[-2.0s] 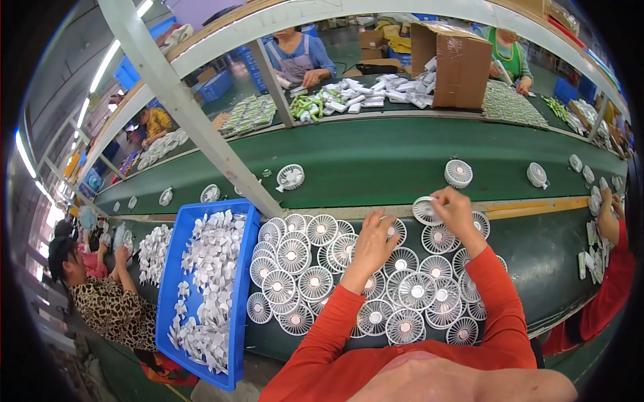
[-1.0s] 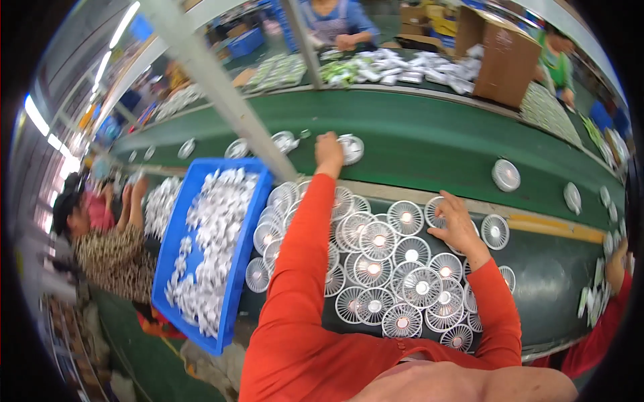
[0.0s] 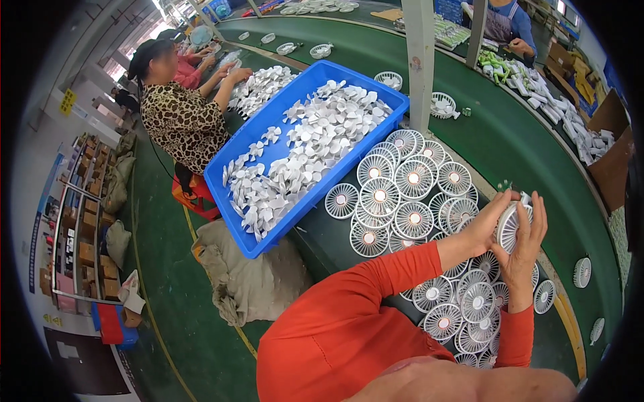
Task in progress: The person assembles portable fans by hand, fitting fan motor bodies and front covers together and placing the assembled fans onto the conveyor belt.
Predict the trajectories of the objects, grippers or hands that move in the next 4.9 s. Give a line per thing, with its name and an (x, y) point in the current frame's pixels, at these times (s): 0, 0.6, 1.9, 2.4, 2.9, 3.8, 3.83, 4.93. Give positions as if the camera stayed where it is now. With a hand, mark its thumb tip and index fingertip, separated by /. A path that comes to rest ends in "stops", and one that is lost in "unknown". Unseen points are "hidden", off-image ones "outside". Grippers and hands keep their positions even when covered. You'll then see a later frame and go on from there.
white fan motor body: (511, 222) (510, 208) (581, 266) stops
white fan motor body: (441, 105) (441, 105) (485, 146) (508, 207) (504, 205) (601, 306) stops
white fan motor body: (388, 80) (388, 80) (388, 80) (388, 80) (388, 80) (453, 130) (453, 133) (519, 217)
round white fan grille cover: (514, 229) (518, 206) (582, 266) stops
round white fan grille cover: hidden hidden (502, 235) (512, 212) (507, 209) (601, 306) stops
round white fan grille cover: (528, 279) (528, 279) (528, 279) (528, 279) (528, 279) (532, 277) (532, 277) (544, 236)
left hand: (503, 190)/(517, 197) (509, 208)/(504, 179) (476, 133)/(473, 127) (499, 173)/(516, 188) (496, 198)/(502, 177) (454, 120)/(461, 115) (455, 121)/(459, 116) (490, 180)/(507, 187)
right hand: (488, 241)/(517, 202) (518, 215)/(519, 189) (494, 252)/(502, 215) (491, 227)/(518, 188) (497, 221)/(512, 189) (502, 287)/(524, 262) (503, 286)/(523, 262) (482, 235)/(516, 197)

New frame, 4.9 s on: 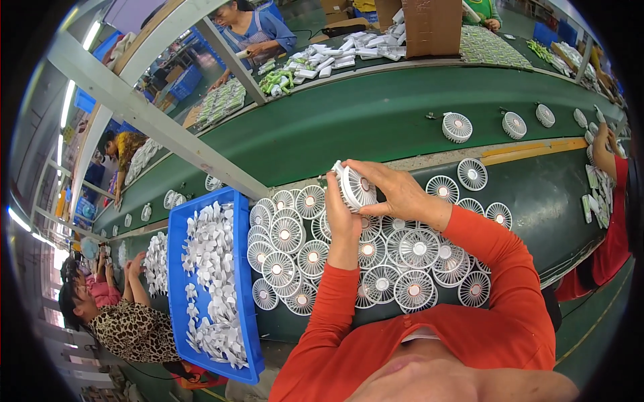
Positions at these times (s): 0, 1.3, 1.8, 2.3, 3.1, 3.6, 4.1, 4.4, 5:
white fan motor body: (346, 187) (343, 188) (377, 156) (445, 109) stops
white fan motor body: (214, 182) (214, 182) (214, 182) (240, 167) (310, 153) (342, 148) (343, 181) (346, 182) (407, 144)
round white fan grille cover: (358, 187) (354, 186) (381, 155) (446, 107) stops
round white fan grille cover: (472, 174) (472, 174) (472, 174) (472, 172) (470, 174) (465, 156) (353, 170) (355, 180) (408, 142)
left hand: (326, 176)/(344, 162) (339, 186)/(338, 168) (353, 178)/(337, 161) (257, 152)/(245, 144) (301, 148)/(301, 138) (325, 144)/(323, 142) (325, 170)/(339, 152) (335, 176)/(336, 157) (390, 196)/(378, 177)
right hand: (361, 214)/(351, 163) (358, 208)/(352, 164) (366, 161)/(372, 137) (464, 189)/(468, 157) (467, 187)/(471, 163) (461, 164)/(459, 152) (366, 166)/(353, 142) (360, 205)/(348, 153) (404, 158)/(404, 127)

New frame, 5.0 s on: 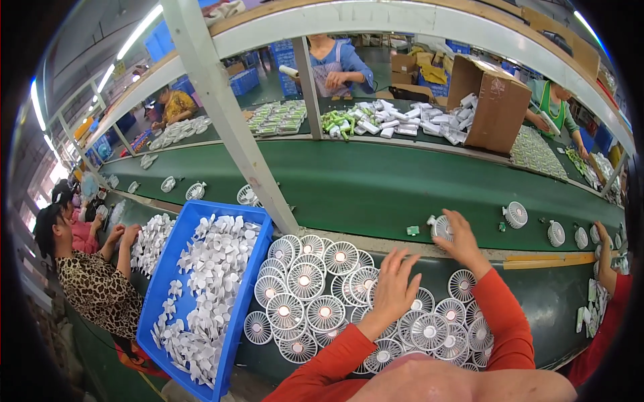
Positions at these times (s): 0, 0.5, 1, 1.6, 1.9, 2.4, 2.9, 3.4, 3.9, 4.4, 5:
white fan motor body: (442, 230) (470, 230) stops
white fan motor body: (258, 201) (258, 201) (258, 201) (258, 201) (258, 201) (258, 201) (258, 201) (258, 201) (258, 201) (367, 220) (406, 247)
round white fan grille cover: (444, 228) (472, 228) stops
round white fan grille cover: (463, 285) (460, 277) (456, 278) (437, 258) (433, 262) (458, 255) (503, 313) (477, 264) (475, 256) (477, 255) (481, 254)
left hand: (415, 275)/(410, 255) (415, 278)/(415, 260) (414, 280)/(415, 265) (414, 277)/(415, 263) (414, 277)/(415, 263) (408, 277)/(411, 263) (411, 276)/(413, 263) (411, 278)/(413, 264) (362, 225)/(372, 212) (364, 207)/(366, 205) (400, 241)/(394, 226)
right hand: (435, 242)/(443, 213) (462, 295)/(471, 266) (446, 298)/(456, 265) (430, 275)/(434, 243) (423, 281)/(428, 247) (450, 273)/(454, 242) (488, 319)/(508, 300) (465, 274)/(475, 247) (470, 269)/(469, 242) unknown

